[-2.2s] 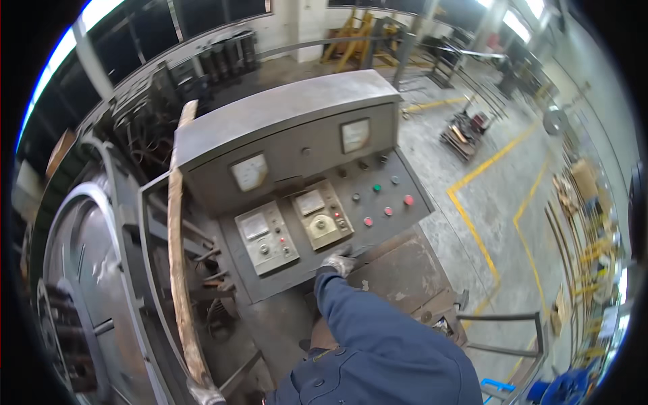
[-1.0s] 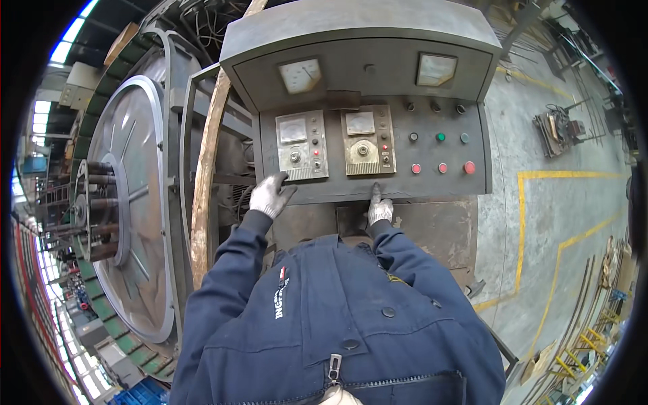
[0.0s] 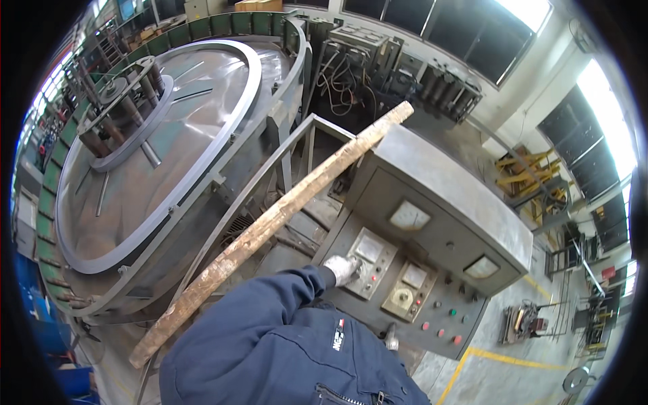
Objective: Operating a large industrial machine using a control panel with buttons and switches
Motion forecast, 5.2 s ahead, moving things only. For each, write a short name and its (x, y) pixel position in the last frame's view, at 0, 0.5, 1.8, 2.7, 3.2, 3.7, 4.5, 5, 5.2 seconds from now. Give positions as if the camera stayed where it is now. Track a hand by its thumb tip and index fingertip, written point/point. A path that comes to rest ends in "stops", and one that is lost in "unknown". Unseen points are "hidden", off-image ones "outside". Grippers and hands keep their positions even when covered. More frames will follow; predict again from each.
left hand: (356, 276)/(357, 265) (358, 278)/(357, 270) (355, 274)/(356, 265) (257, 245)/(240, 229) (258, 242)/(243, 234) (260, 251)/(242, 225) (267, 237)/(248, 206) (317, 220)/(307, 187) (322, 218)/(313, 185)
right hand: (390, 324)/(384, 330) (397, 322)/(382, 333) (403, 311)/(388, 319) (421, 335)/(407, 340) (414, 322)/(404, 325) (410, 330)/(403, 330) (413, 333)/(404, 341) (411, 331)/(399, 337) (411, 331)/(399, 337)

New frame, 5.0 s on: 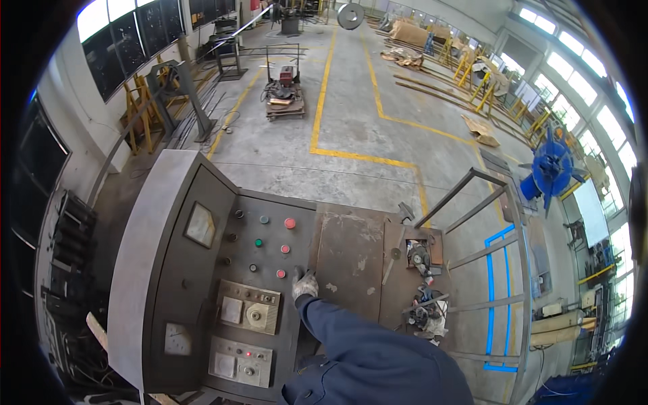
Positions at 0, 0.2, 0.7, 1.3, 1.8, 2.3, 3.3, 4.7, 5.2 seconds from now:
left hand: (226, 402)/outside (221, 398)/outside (223, 403)/outside outside outside outside outside stops

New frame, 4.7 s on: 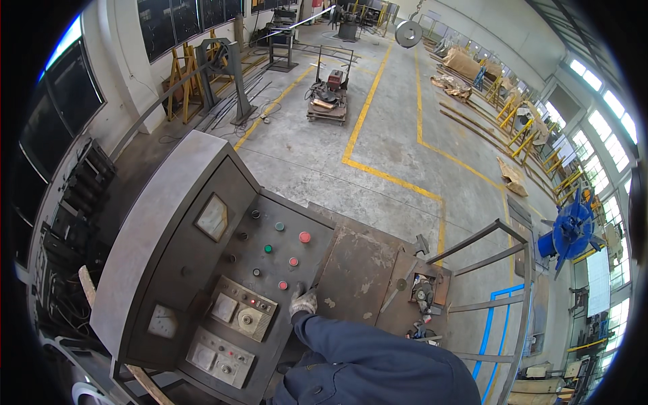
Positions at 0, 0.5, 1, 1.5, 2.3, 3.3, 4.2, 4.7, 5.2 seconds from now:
right hand: (297, 284)/(310, 290) (298, 283)/(309, 290) (295, 285)/(306, 293) (293, 287)/(306, 293) (294, 285)/(304, 293) (297, 283)/(308, 291) (300, 285)/(308, 291) (304, 287)/(310, 288) (289, 301)/(298, 293)

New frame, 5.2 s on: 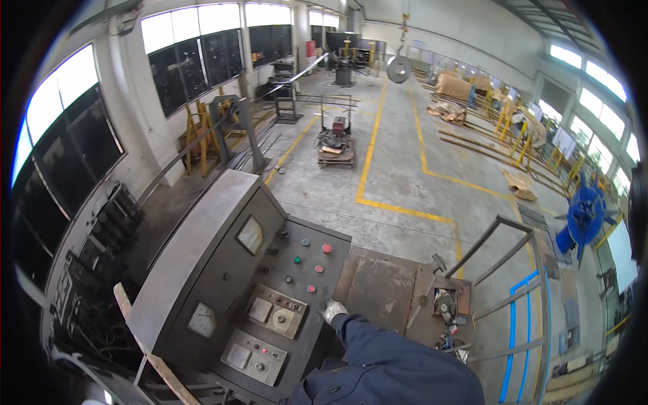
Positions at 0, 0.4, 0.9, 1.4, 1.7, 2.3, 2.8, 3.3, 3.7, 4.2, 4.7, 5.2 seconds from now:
left hand: outside outside outside outside outside outside outside outside outside outside (266, 367)/(255, 363) (265, 363)/(258, 362)

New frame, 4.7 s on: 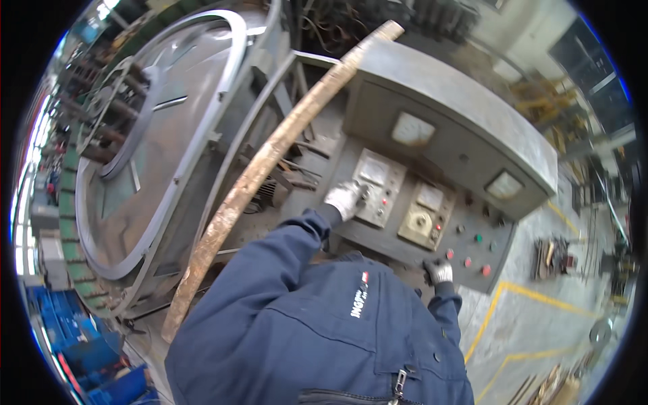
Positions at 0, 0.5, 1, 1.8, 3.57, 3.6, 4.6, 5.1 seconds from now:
left hand: (362, 201)/(364, 188) (366, 199)/(365, 191) (362, 204)/(361, 187) (363, 206)/(362, 189) (365, 196)/(363, 190) (365, 196)/(362, 192) (355, 196)/(354, 185) (353, 195)/(352, 183)

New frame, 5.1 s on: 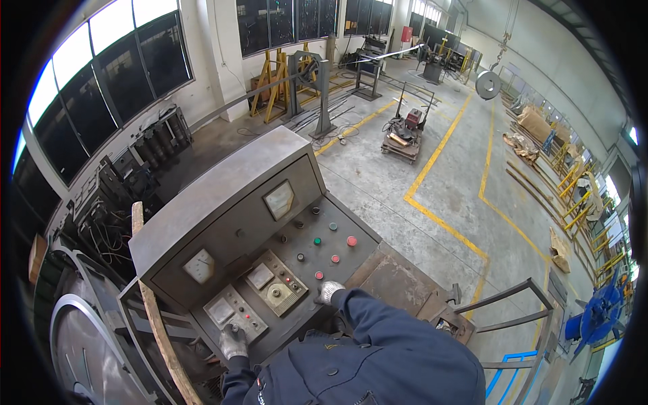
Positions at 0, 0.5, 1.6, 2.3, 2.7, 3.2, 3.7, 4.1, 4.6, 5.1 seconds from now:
left hand: (240, 332)/(231, 327) (241, 332)/(232, 328) (240, 333)/(229, 327) (240, 330)/(231, 326) (243, 331)/(233, 325) (254, 325)/(235, 315) (261, 321)/(251, 314) (262, 322)/(253, 315) (259, 328)/(249, 319) (258, 331)/(246, 322)
right hand: (316, 302)/(322, 295) (315, 301)/(323, 296) (315, 301)/(322, 296) (317, 301)/(324, 296) (317, 300)/(323, 294) (284, 298)/(283, 282) (284, 293)/(284, 280) (286, 292)/(286, 279) (281, 297)/(284, 287) (276, 303)/(276, 292)

